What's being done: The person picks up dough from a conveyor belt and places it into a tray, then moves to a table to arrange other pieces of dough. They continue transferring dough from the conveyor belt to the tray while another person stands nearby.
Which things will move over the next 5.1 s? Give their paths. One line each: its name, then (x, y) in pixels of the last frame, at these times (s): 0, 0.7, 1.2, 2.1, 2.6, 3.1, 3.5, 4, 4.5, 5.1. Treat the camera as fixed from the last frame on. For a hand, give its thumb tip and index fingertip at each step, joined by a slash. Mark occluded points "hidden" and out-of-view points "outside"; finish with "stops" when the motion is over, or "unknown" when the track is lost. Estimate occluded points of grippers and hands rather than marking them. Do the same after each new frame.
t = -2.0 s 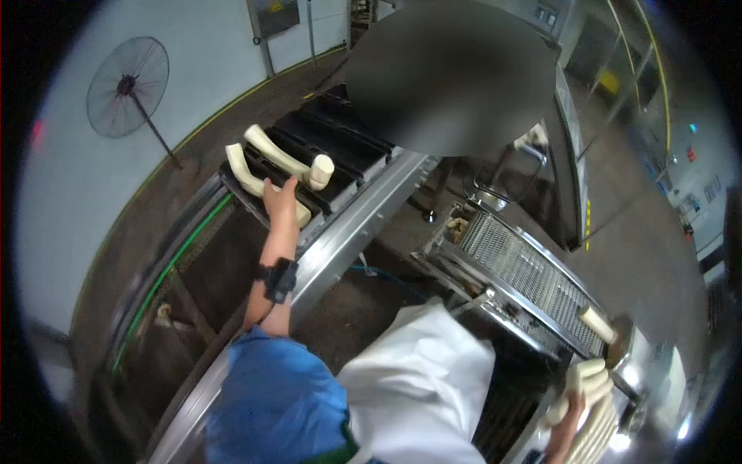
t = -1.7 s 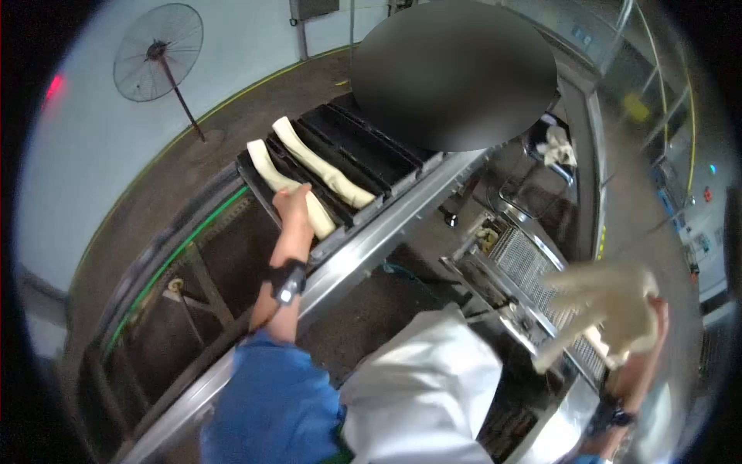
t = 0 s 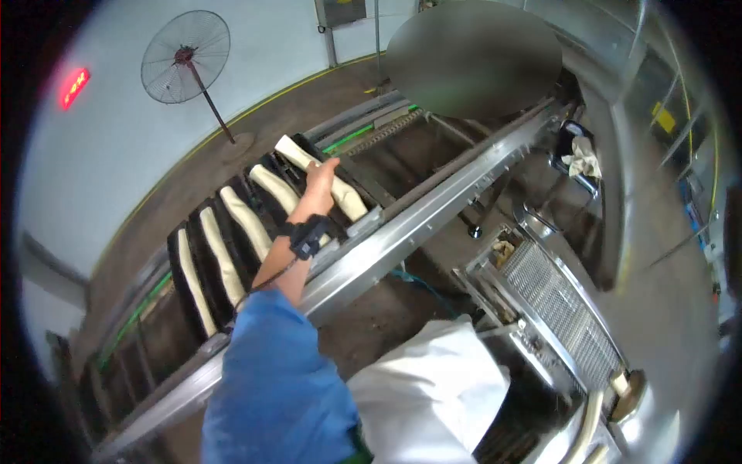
pale dough log: hidden (632, 329) (632, 329) (613, 298) (614, 393) (605, 429) (609, 422) (604, 434) stops
pale dough log: hidden hidden hidden hidden (675, 322) (675, 322) (675, 322) (675, 322) (675, 322) (632, 281)

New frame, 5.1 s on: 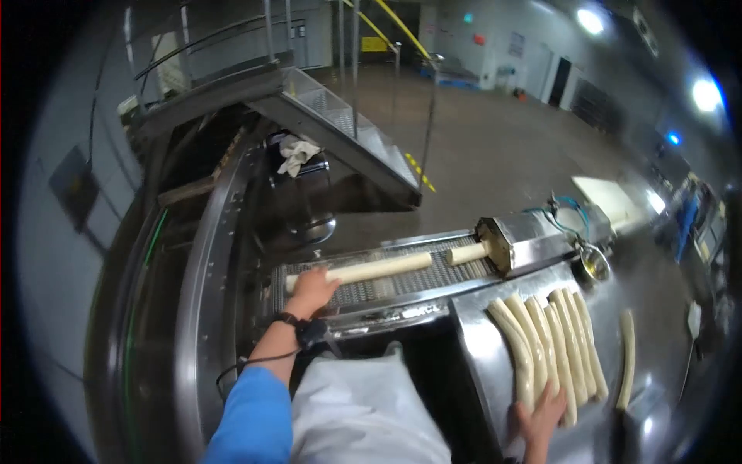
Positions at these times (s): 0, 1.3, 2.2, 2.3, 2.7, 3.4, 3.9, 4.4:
pale dough log: (534, 346) (534, 346) (534, 346) (534, 346) (534, 346) (524, 325) (345, 310) (125, 314)
pale dough log: (547, 345) (547, 345) (547, 345) (547, 345) (547, 345) (535, 324) (364, 292) (135, 287)
pale dough log: (521, 351) (521, 351) (521, 351) (521, 351) (521, 351) (506, 328) (323, 334) (128, 351)
pale dough log: (362, 271) (273, 267) (149, 271) (149, 271) (149, 271) (149, 271) (124, 379) (126, 405)
pale dough log: (468, 253) (468, 253) (380, 269) (377, 270) (355, 303) (122, 314) (123, 385) (123, 385)
left hand: (337, 283)/(327, 269) (271, 261)/(298, 248) (336, 282)/(332, 270) (341, 284)/(341, 275) (333, 320)/(333, 305) (139, 306)/(136, 311) (124, 367)/(124, 364) (132, 400)/(132, 393)
right hand: (517, 406)/(552, 381) (510, 397)/(533, 374) (513, 399)/(532, 371) (512, 397)/(531, 370) (515, 388)/(532, 367) (516, 382)/(528, 360) (424, 244)/(413, 243) (186, 235)/(188, 214)

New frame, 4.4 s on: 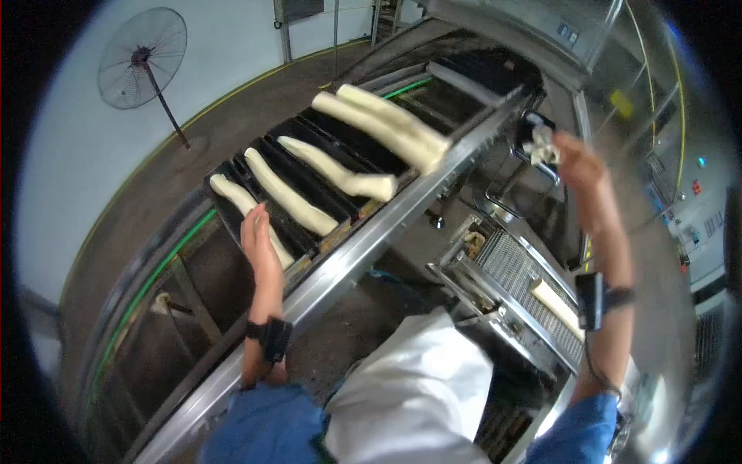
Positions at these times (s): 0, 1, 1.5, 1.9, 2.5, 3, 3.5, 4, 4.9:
pale dough log: (250, 216) (225, 241) hidden hidden hidden hidden hidden hidden hidden
pale dough log: (559, 309) (606, 383) (616, 431) stops
pale dough log: hidden (626, 317) (626, 317) (616, 314) (614, 312) (597, 440) (590, 440) (587, 433) (589, 424)
left hand: (259, 214)/(262, 205) (438, 206)/(449, 199) (445, 200)/(452, 190) (449, 202)/(454, 192) (441, 196)/(446, 189) (446, 198)/(449, 193) stops
right hand: (566, 164)/(557, 141) (600, 423)/(601, 422) (577, 413)/(591, 413) (580, 314)/(596, 300) (600, 331)/(607, 327) outside (585, 453)/(602, 455) (569, 455)/(594, 455) unknown

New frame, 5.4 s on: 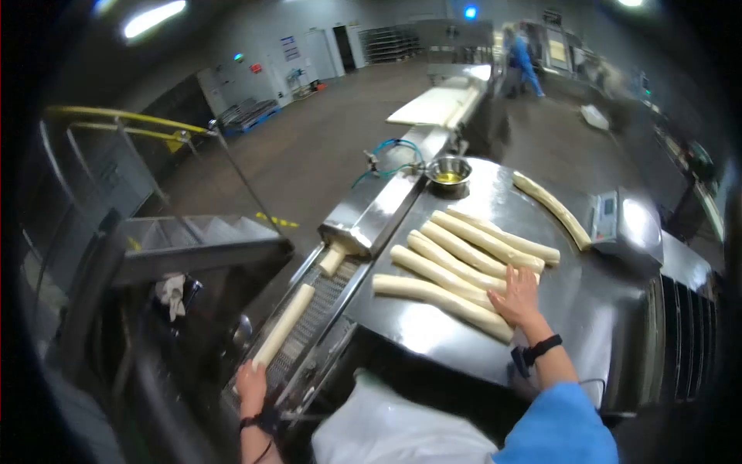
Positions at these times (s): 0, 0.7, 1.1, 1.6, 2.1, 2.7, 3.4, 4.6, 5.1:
pale dough log: (446, 280) (446, 280) (446, 280) (446, 280) (446, 280) (446, 280) (422, 300) outside outside
pale dough log: (444, 300) (444, 300) (444, 300) (444, 300) (444, 300) (444, 300) (425, 289) outside outside
pale dough log: (279, 331) (254, 387) (248, 403) (325, 362) (416, 309) (406, 302) (405, 306) outside outside
pale dough log: (333, 259) (333, 259) (333, 259) (333, 259) (299, 314) (295, 352) (147, 441) outside outside
pale dough log: hidden hidden hidden hidden hidden (335, 263) (335, 263) hidden (227, 318)
left hand: (261, 366)/(253, 363) (262, 416)/(245, 407) (259, 431)/(243, 427) (317, 360)/(339, 349) (275, 355)/(258, 344) (281, 385)/(268, 370) (143, 452)/(141, 442) outside outside
right hand: (492, 292)/(512, 266) (468, 344)/(464, 298) (484, 336)/(485, 294) (367, 360)/(362, 335) (472, 352)/(476, 313) (452, 340)/(435, 303) (457, 343)/(448, 316) (172, 393)/(161, 384) (195, 340)/(193, 333)

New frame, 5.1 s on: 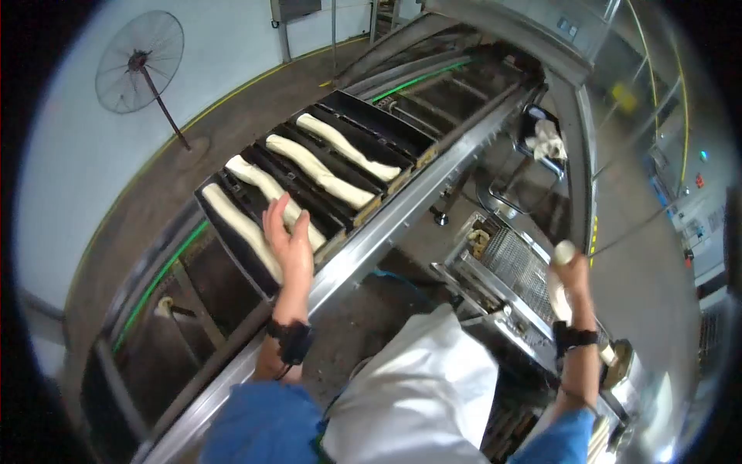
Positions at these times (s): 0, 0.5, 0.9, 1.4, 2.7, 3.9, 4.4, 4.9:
pale dough log: (275, 195) (277, 186) (296, 166) (336, 181) hidden hidden hidden hidden
pale dough log: (562, 290) (410, 120) (410, 120) (410, 120) hidden hidden hidden hidden
pale dough log: hidden hidden (622, 295) (625, 284) (621, 397) stops
pale dough log: hidden hidden hidden hidden (637, 300) (628, 285) (619, 387) (616, 387)
left hand: (304, 214)/(287, 196) (309, 193)/(277, 194) (317, 186)/(293, 177) (497, 170)/(497, 155) (469, 173)/(475, 165) stops
right hand: (554, 265)/(559, 259) (616, 145)/(613, 114) (590, 273)/(605, 245) (597, 277)/(603, 272) (599, 351)/(619, 349) (610, 302)/(617, 296) (600, 420)/(610, 416) (616, 405)/(616, 405)

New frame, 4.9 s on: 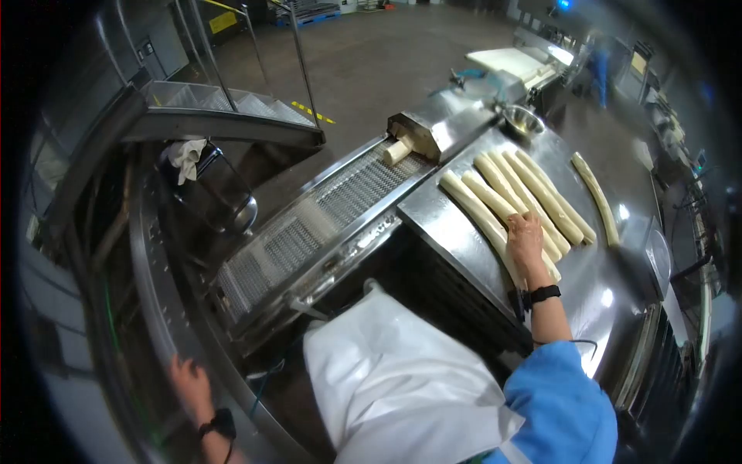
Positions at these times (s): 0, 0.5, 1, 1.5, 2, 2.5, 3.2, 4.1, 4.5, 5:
pale dough log: (508, 217) (502, 209) (491, 202) (504, 204) stops
pale dough log: (398, 151) (398, 151) (398, 151) (398, 151) (398, 151) (337, 194) (370, 227) (582, 285) (589, 294) (579, 252)
pale dough log: hidden hidden hidden hidden hidden (424, 149) (424, 149) (424, 149) (383, 179) (361, 190)
left hand: (195, 372)/(190, 366) (195, 372)/(190, 364) (194, 373)/(190, 368) (195, 372)/(192, 366) (215, 326)/(204, 319) (299, 245)/(281, 230) (286, 300)/(280, 296) (364, 254)/(363, 237) (297, 243)/(287, 223) (307, 235)/(297, 216)
right hand: (512, 224)/(512, 220) (514, 205)/(524, 194) (479, 234)/(511, 199) (500, 236)/(518, 198) (530, 267)/(542, 244) (519, 270)/(541, 234) (493, 284)/(499, 259) (574, 285)/(581, 276) (598, 278)/(612, 280) (576, 243)/(589, 228)

